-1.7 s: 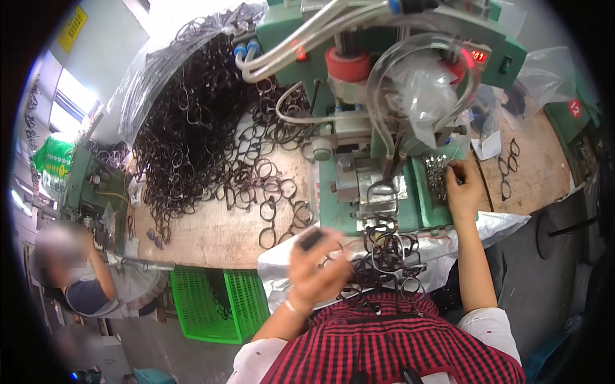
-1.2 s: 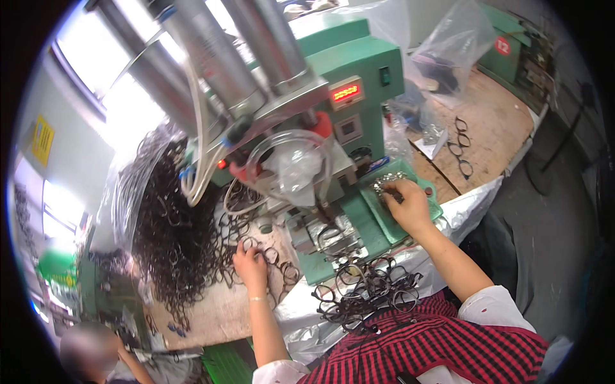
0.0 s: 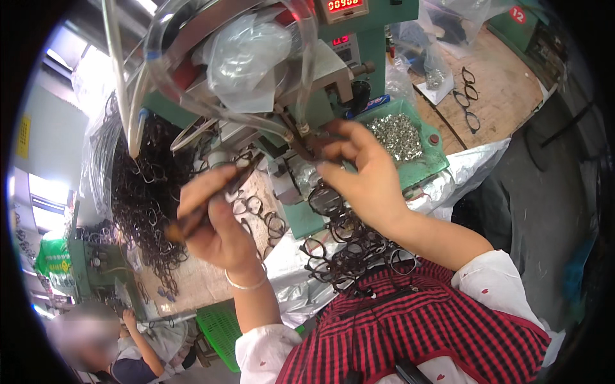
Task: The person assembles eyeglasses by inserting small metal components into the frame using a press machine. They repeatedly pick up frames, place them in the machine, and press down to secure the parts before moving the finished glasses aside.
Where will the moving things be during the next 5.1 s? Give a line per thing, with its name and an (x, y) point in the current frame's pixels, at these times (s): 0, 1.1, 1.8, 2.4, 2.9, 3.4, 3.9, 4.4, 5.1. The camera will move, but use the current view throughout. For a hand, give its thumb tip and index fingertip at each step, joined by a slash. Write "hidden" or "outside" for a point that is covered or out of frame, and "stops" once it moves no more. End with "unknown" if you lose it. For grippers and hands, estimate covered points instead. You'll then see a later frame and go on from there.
dark eyeglass frame: (217, 197) (337, 209) (337, 209) (337, 209) hidden hidden hidden hidden hidden
dark eyeglass frame: hidden hidden (224, 234) (221, 208) (304, 202) (336, 193) (337, 209) stops
dark eyeglass frame: hidden hidden hidden hidden hidden hidden hidden (223, 212) (233, 228)
small black pad: hidden hidden hidden hidden (279, 206) (323, 191) hidden hidden hidden
left hand: (225, 201)/(224, 190) (356, 293)/(361, 281) (224, 237)/(218, 227) (206, 222)/(204, 208) (309, 224)/(315, 216) (341, 222)/(351, 208) (263, 224)/(259, 227) (228, 210)/(213, 210) (229, 241)/(223, 226)
right hand: (326, 170)/(329, 126) (403, 133)/(401, 127) (429, 164)/(430, 156) (332, 156)/(335, 123) (353, 164)/(350, 134) (405, 134)/(405, 128) (384, 137)/(382, 130) (426, 151)/(426, 143) (334, 155)/(342, 121)

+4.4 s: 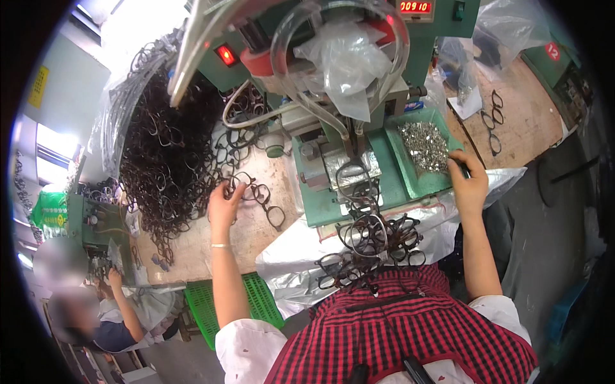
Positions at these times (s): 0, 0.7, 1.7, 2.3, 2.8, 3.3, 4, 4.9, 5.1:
dark eyeglass frame: (235, 187) (260, 204) (370, 203) (363, 200) (363, 200) (363, 200) hidden hidden hidden
dark eyeglass frame: hidden hidden hidden (222, 201) (228, 186) (234, 185) (354, 194) (364, 198) (364, 198)
left hand: (242, 186)/(226, 184) (255, 217)/(252, 200) (376, 227)/(379, 209) (186, 169)/(180, 169) (247, 183)/(241, 183) (227, 190)/(231, 169) (362, 215)/(373, 207) (216, 182)/(213, 168) (216, 185)/(211, 182)
right hand: (451, 164)/(452, 156) (370, 150)/(383, 118) (433, 133)/(430, 125) (416, 133)/(416, 124) (425, 159)/(423, 149) (364, 151)/(372, 123) (427, 153)/(430, 148) (426, 133)/(424, 126) (435, 148)/(435, 141)

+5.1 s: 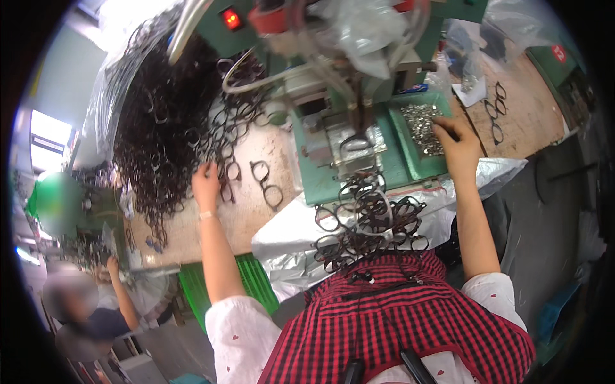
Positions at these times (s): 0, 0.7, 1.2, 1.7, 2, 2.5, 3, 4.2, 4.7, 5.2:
dark eyeglass frame: (209, 169) (282, 182) (353, 191) (367, 176) (366, 179) (366, 179) (366, 179) hidden hidden hidden
dark eyeglass frame: hidden hidden hidden hidden hidden (196, 165) (237, 172) (260, 119) (271, 99) (265, 160)
small black pad: hidden hidden (334, 185) (351, 166) hidden hidden hidden hidden hidden hidden
left hand: (211, 165)/(206, 162) (270, 203)/(269, 184) (358, 225)/(373, 213) (364, 199)/(381, 187) (195, 176)/(177, 176) (203, 156)/(198, 171) (220, 162)/(229, 161) (257, 132)/(260, 118) (279, 118)/(280, 100) (255, 166)/(256, 154)
right hand: (437, 131)/(437, 124) (378, 126)/(387, 97) (407, 125)/(411, 91) (436, 142)/(440, 132) (431, 128)/(432, 123) (455, 149)/(455, 142) (376, 126)/(381, 99) (427, 123)/(430, 119) (433, 119)/(437, 117) (405, 110)/(402, 104)

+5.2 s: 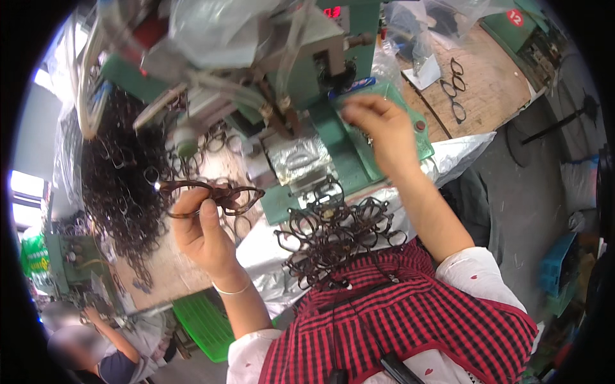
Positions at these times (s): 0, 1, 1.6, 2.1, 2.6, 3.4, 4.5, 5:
dark eyeglass frame: (211, 197) (308, 195) (314, 200) stops
dark eyeglass frame: hidden hidden hidden hidden hidden hidden (268, 198) (308, 195)
bunch of dark eyeglass frames: (336, 238) (336, 238) (353, 235) (344, 246) stops
small black pad: hidden (288, 185) (284, 200) (281, 208) (273, 215) (261, 225) (258, 192) (289, 181)
left hand: (203, 205)/(202, 193) (315, 216)/(329, 206) (342, 260)/(311, 232) (299, 225)/(306, 220) (307, 222)/(311, 217) (286, 234)/(287, 226) (292, 220)/(300, 206) (318, 213)/(329, 194)
right hand: (349, 112)/(345, 106) (404, 107)/(410, 82) (392, 125)/(392, 120) (390, 120)/(386, 110) (363, 142)/(359, 130) (309, 171)/(310, 121) (396, 137)/(399, 127) (356, 107)/(353, 102)

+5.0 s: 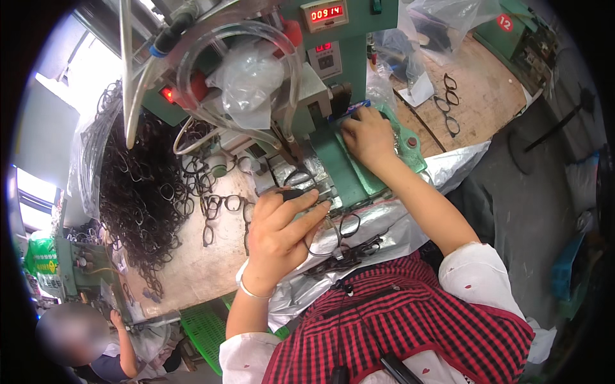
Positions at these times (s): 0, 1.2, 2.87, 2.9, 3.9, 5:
dark eyeglass frame: hidden (208, 239) (305, 211) (305, 211) (305, 211) hidden
dark eyeglass frame: hidden hidden hidden hidden (191, 199) (301, 211)
left hand: (317, 223)/(325, 205) (192, 231)/(200, 231) (218, 271)/(213, 264) (181, 271)/(178, 263) (191, 200)/(191, 203) (322, 227)/(326, 213)
right hand: (353, 130)/(350, 125) (391, 169)/(389, 161) (385, 134)/(384, 128) (391, 135)/(390, 128) (322, 151)/(318, 144) (379, 146)/(380, 139)

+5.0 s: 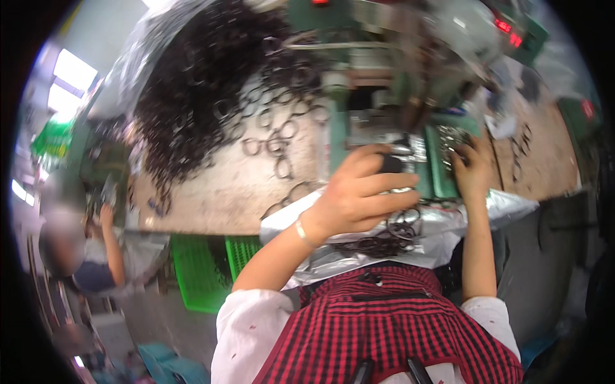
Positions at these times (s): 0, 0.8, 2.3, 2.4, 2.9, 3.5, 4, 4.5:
dark eyeglass frame: (402, 182) (339, 219) stops
dark eyeglass frame: hidden (224, 174) (264, 113) (372, 220) (403, 183) (397, 182) stops
small black pad: (390, 165) hidden hidden hidden (414, 223) hidden hidden hidden
left hand: (399, 208)/(412, 196) (219, 167)/(214, 171) (263, 119)/(302, 108) (358, 164)/(374, 174) (413, 174)/(413, 190) (291, 150)/(292, 140) (286, 118)/(293, 124) (271, 137)/(273, 141)
right hand: (456, 155)/(459, 149) (456, 139)/(455, 133) (408, 154)/(418, 117) (437, 160)/(441, 135) (460, 152)/(463, 149) (461, 145)/(462, 138) (458, 149)/(459, 141) (410, 136)/(420, 110)

